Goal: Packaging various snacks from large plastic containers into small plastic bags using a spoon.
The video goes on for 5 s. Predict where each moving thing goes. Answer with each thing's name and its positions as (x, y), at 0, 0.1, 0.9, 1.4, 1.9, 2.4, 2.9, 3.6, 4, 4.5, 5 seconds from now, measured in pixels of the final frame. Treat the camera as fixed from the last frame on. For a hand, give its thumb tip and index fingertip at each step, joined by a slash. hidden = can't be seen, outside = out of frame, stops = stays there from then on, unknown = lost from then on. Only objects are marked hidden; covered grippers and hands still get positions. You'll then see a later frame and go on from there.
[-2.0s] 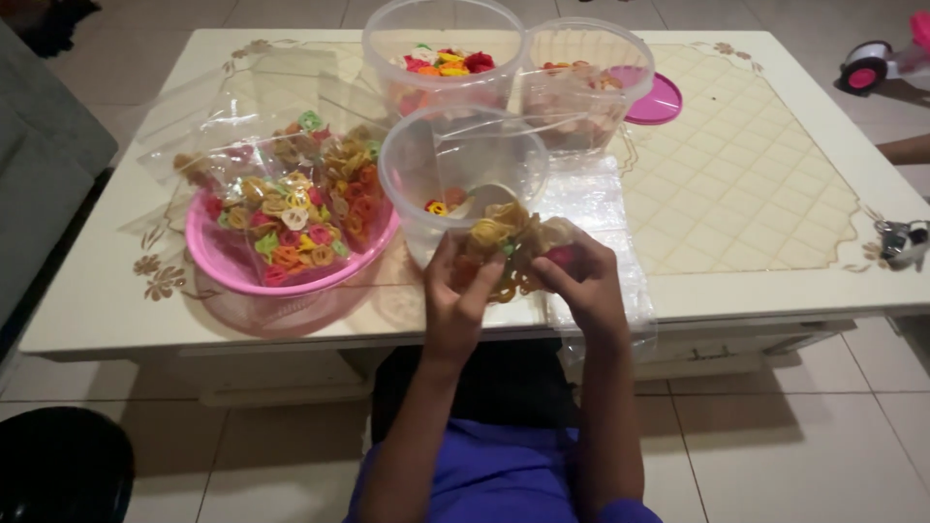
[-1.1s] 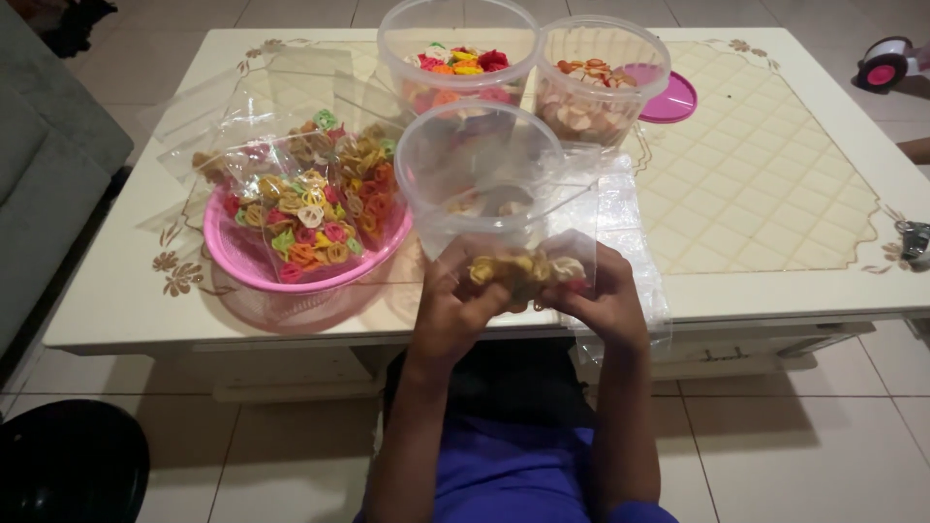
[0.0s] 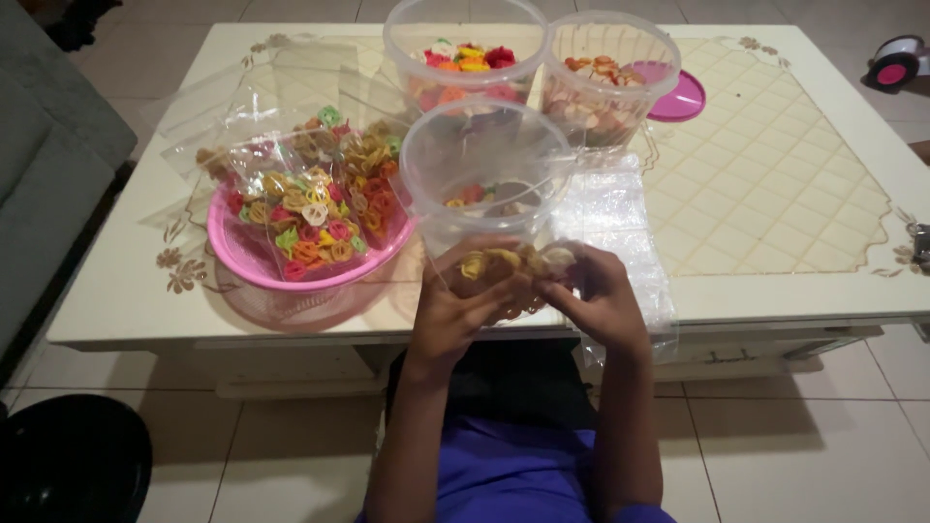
small clear plastic bag of snacks: (506, 259) (506, 255) (479, 328) (418, 267) (406, 263) (420, 260) (417, 262) (417, 261) (394, 257) (416, 265) (419, 261)
white plastic spoon: (516, 196) (516, 196) (516, 196) (516, 196) (494, 176) (508, 154) (527, 151) (522, 139) (492, 177) (531, 132) (529, 117)
left hand: (526, 278)/(513, 229) (529, 277)/(514, 232) (474, 350)/(424, 197) (458, 261)/(381, 204) (458, 250)/(363, 193) (478, 270)/(375, 187) (467, 258)/(375, 191) (461, 253)/(378, 190) (427, 238)/(386, 204) (445, 249)/(387, 203) (475, 257)/(372, 191)
right hand: (532, 285)/(539, 262) (534, 289)/(537, 256) (513, 312)/(486, 284) (514, 197)/(528, 177) (515, 156)/(503, 152) (604, 123)/(591, 131) (629, 142)/(616, 153) (587, 180)/(568, 182) (514, 155)/(501, 156) (655, 102)/(638, 111) (596, 154)/(585, 159)

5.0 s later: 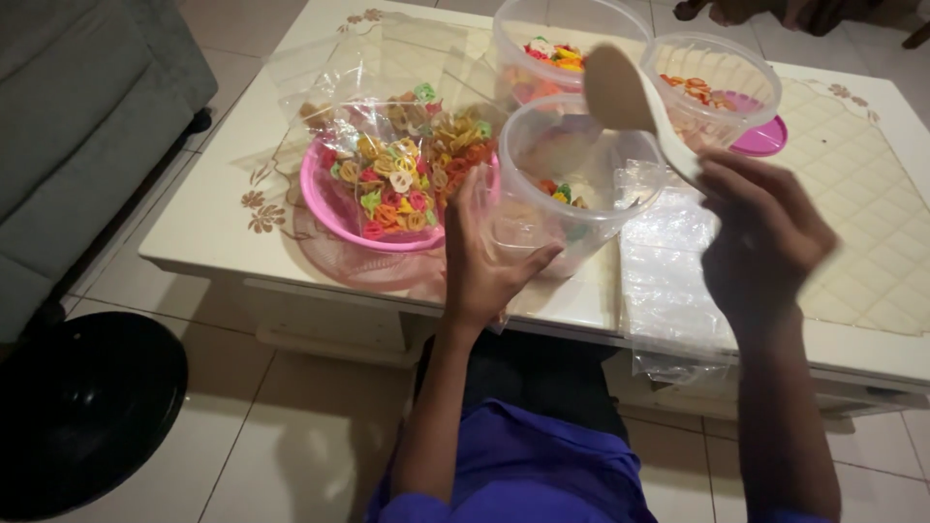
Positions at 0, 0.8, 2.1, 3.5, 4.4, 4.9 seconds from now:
white plastic spoon: (654, 123) (629, 124) (598, 200) (607, 172) (609, 171) (613, 167)
right hand: (713, 170)/(703, 173) (732, 116)/(709, 118) (638, 197)/(610, 180) (700, 213)/(679, 213) (686, 216)/(670, 209) (686, 215)/(678, 206)

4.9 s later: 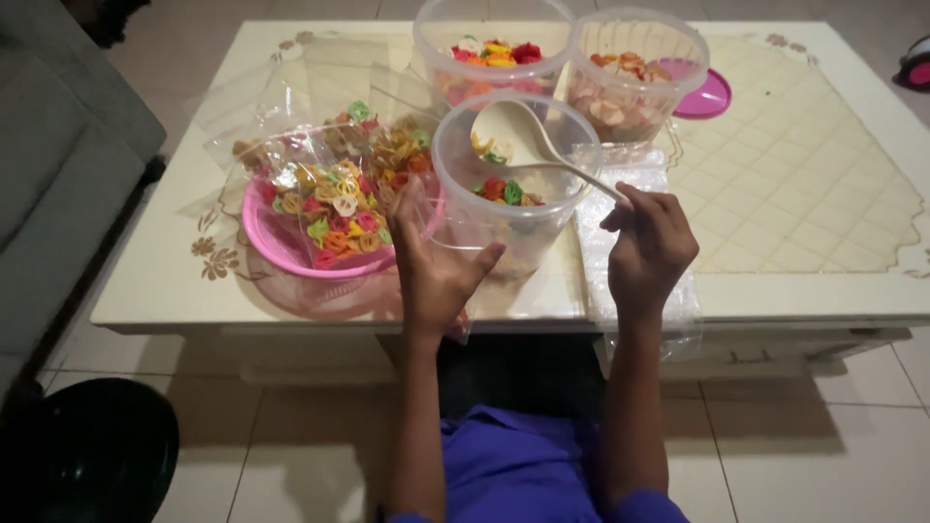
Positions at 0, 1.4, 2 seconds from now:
white plastic spoon: (549, 157) (543, 179) (547, 191)
left hand: (506, 247)/(418, 181) (512, 243)/(420, 183) (443, 240)/(419, 211)
right hand: (628, 193)/(619, 186) (628, 233)/(627, 217) (603, 212)/(602, 206)

